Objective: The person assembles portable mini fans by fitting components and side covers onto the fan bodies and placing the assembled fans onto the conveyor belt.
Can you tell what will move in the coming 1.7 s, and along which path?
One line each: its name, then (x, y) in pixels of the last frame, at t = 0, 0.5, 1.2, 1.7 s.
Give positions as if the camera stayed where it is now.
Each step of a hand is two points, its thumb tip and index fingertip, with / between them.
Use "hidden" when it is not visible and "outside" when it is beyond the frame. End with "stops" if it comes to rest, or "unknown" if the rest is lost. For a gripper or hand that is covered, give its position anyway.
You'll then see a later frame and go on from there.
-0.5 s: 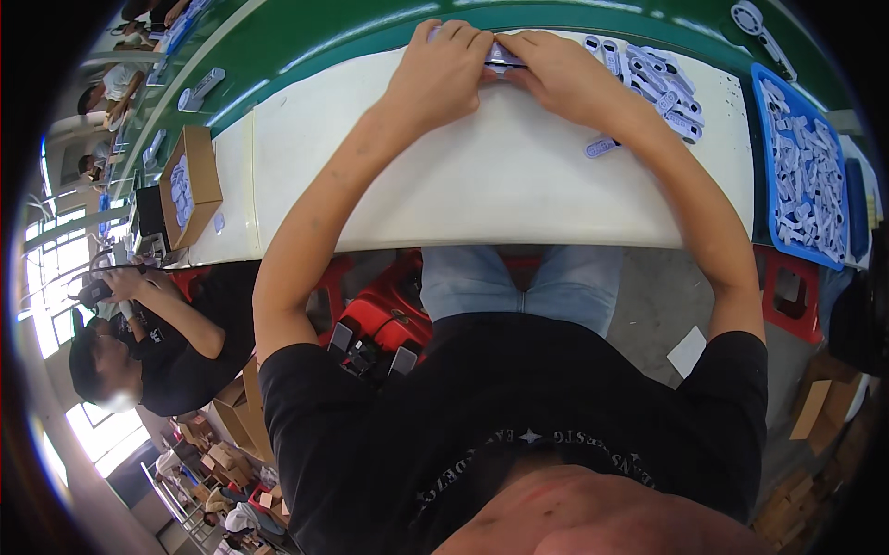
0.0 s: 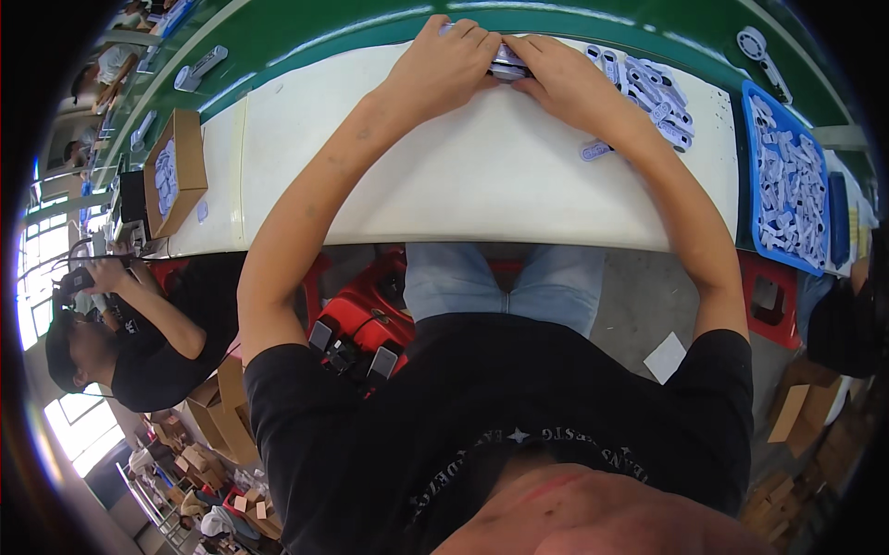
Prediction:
lavender mini fan body: (504, 61) (507, 59) (529, 54) (520, 50)
left hand: (478, 66)/(490, 44) (492, 69)/(491, 45) (498, 64)/(504, 45) (505, 62)/(500, 42)
right hand: (520, 77)/(512, 49) (520, 76)/(515, 44) (522, 70)/(516, 38) (524, 65)/(520, 31)

